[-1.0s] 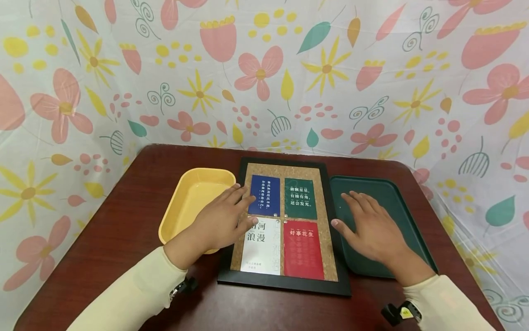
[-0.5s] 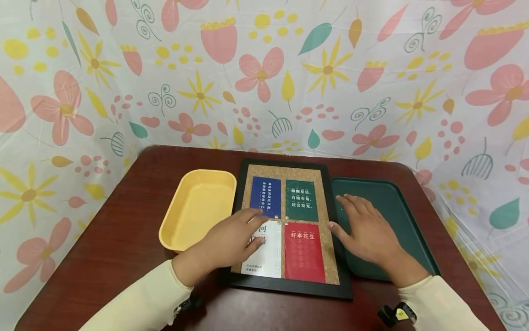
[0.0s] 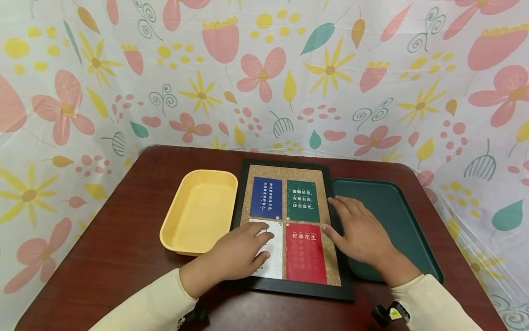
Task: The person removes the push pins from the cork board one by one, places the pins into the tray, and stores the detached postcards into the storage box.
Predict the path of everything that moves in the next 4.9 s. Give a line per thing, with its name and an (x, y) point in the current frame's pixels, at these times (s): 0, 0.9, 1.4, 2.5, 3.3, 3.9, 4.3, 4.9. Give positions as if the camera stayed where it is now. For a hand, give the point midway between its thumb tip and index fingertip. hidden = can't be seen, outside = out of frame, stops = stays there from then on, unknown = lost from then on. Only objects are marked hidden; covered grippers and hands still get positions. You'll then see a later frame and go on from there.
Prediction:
left hand: (279, 245) (275, 257) (276, 259) stops
right hand: (335, 213) (318, 216) (312, 218) (301, 221) (296, 225) (291, 226) stops

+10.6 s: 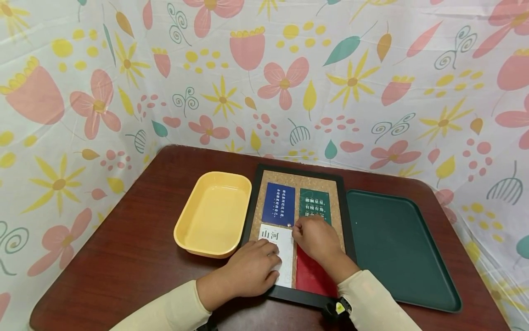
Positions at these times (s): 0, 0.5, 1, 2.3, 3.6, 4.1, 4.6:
small metal push pin: (293, 230) (294, 230) (293, 229) (306, 229) (319, 228) (323, 229) (330, 230)
right hand: (308, 233) (306, 232) (304, 232) (319, 231) (330, 233) (334, 233) (340, 233)

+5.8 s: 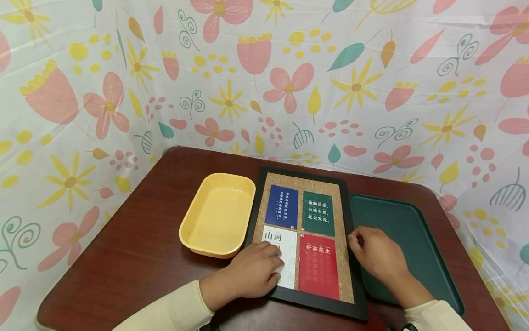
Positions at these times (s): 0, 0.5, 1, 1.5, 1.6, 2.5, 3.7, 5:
small metal push pin: (349, 237) (355, 238) (360, 240) (366, 242) (367, 242) (363, 257) stops
right hand: (360, 241) (365, 243) (369, 244) (374, 246) (374, 246) (378, 247) (363, 247) (345, 249)

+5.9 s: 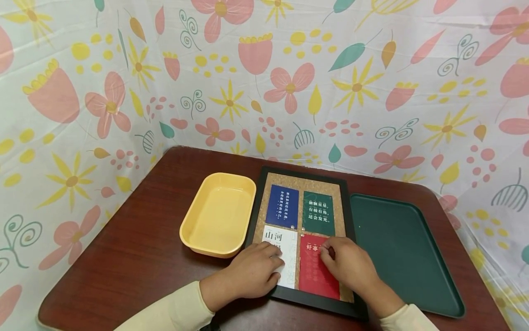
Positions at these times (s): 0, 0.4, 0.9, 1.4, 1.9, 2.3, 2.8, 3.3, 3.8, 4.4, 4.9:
right hand: (331, 254) (325, 257) (317, 259) (312, 261) (306, 264) (305, 265) (305, 264) (307, 266) (305, 263) (307, 265) (305, 261)

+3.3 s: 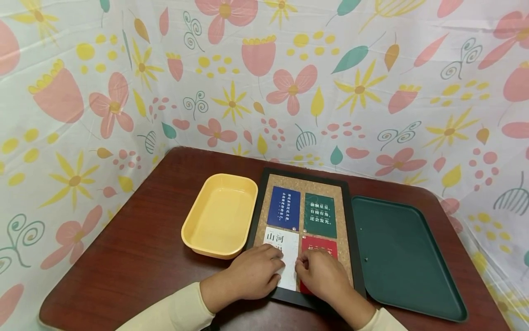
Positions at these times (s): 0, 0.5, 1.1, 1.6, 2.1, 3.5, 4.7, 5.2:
left hand: (289, 272) (288, 272) (286, 270) (286, 271) (284, 271) (284, 270) (217, 199) (202, 203)
right hand: (308, 267) (307, 265) (309, 267) (306, 262) (307, 239) (304, 252) (310, 253) (309, 252)

